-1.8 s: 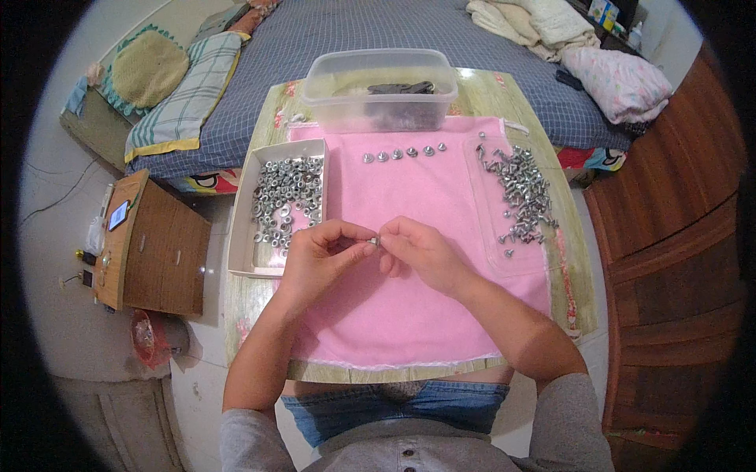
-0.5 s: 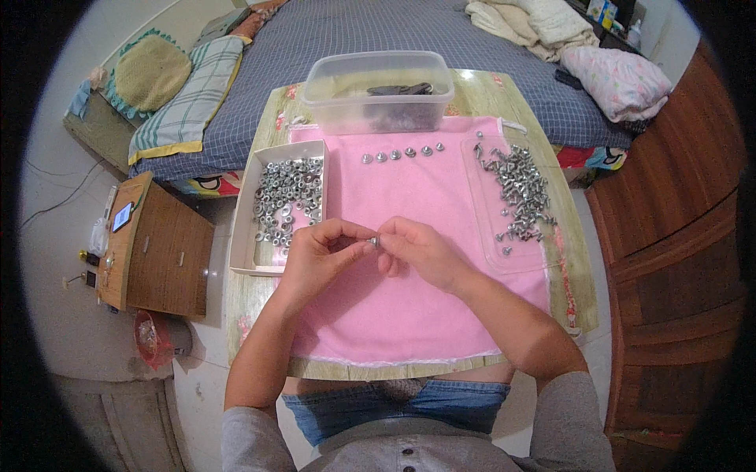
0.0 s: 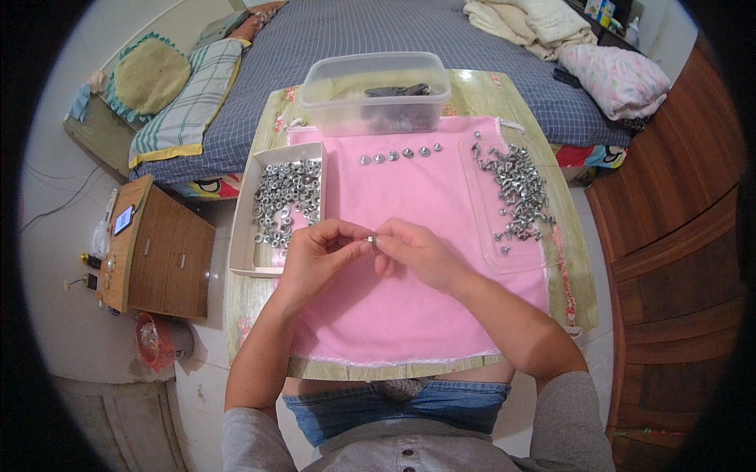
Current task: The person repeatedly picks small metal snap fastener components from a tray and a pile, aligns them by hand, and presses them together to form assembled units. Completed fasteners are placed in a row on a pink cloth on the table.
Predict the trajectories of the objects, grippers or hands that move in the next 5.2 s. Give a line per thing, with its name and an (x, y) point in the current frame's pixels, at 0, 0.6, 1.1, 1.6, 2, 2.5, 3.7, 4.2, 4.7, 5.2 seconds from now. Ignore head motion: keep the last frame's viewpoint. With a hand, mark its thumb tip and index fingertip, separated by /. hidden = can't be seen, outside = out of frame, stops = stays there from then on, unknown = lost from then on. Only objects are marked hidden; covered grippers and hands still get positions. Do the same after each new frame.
assembled silver fastener: (371, 240) (372, 243) (350, 160) stops
small silver screw: (504, 250) (504, 250) (504, 250) (504, 250) (504, 250) hidden (462, 238) (440, 247) stops
left hand: (364, 247)/(365, 237) (362, 249)/(363, 239) (345, 162)/(345, 155) (341, 173)/(345, 163) (336, 234)/(341, 221) (288, 224)/(287, 206) (281, 214)/(278, 200) (286, 219)/(282, 210) (286, 225)/(288, 212) (283, 212)/(280, 207)
right hand: (379, 237)/(377, 248) (382, 232)/(379, 251) (373, 254)/(373, 261) (372, 258)/(373, 263) (408, 241)/(407, 239) (503, 251)/(510, 245) (469, 242)/(466, 237) (447, 250)/(444, 246) stops

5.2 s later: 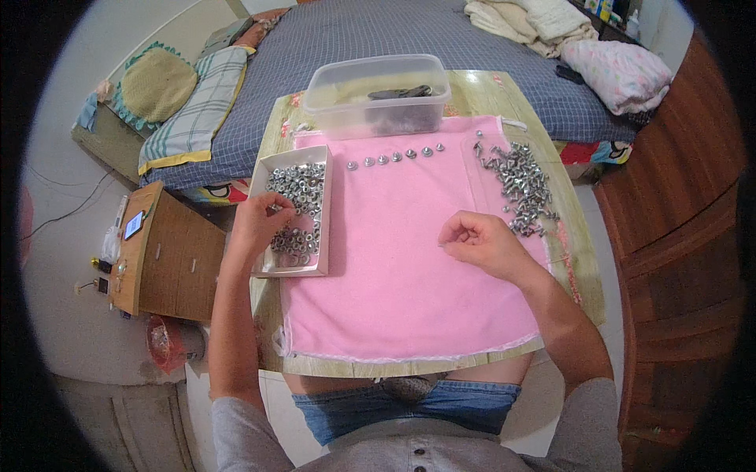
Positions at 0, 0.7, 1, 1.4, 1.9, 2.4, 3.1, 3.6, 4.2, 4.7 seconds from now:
small silver screw: (442, 244) (392, 235) (392, 237) (393, 237) (398, 237) (397, 235) (399, 236) (402, 236) (403, 236) (398, 243)
flat silver washer: (292, 210) (388, 230) (389, 234) (390, 235) (397, 237) (396, 234) (398, 235) (404, 235) (404, 235) (398, 243)
small silver nut: hidden hidden hidden hidden hidden hidden hidden hidden (341, 222) (389, 240)
left hand: (291, 214)/(288, 209) (382, 237)/(390, 227) (383, 237)/(393, 231) (382, 235)/(392, 231) (390, 239)/(393, 232) (387, 234)/(390, 226) (390, 237)/(392, 229) (298, 217)/(295, 209) (342, 227)/(331, 225) (388, 245)/(381, 240)
right hand: (449, 249)/(446, 243) (398, 238)/(400, 233) (399, 238)/(401, 235) (402, 236)/(403, 234) (404, 235)/(404, 233) (405, 232)/(400, 228) (405, 235)/(401, 234) (413, 234)/(407, 231) (413, 236)/(407, 233) (407, 244)/(403, 241)

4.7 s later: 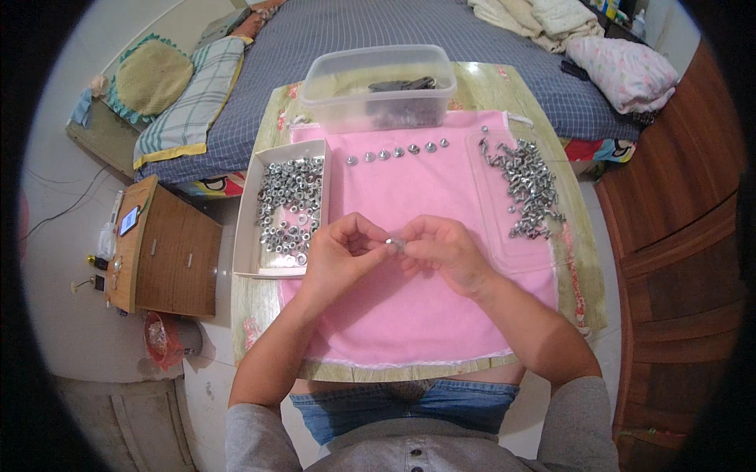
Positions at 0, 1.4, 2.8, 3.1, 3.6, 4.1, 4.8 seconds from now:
left hand: (389, 246)/(381, 241) (394, 250)/(397, 232) (396, 250)/(397, 235) stops

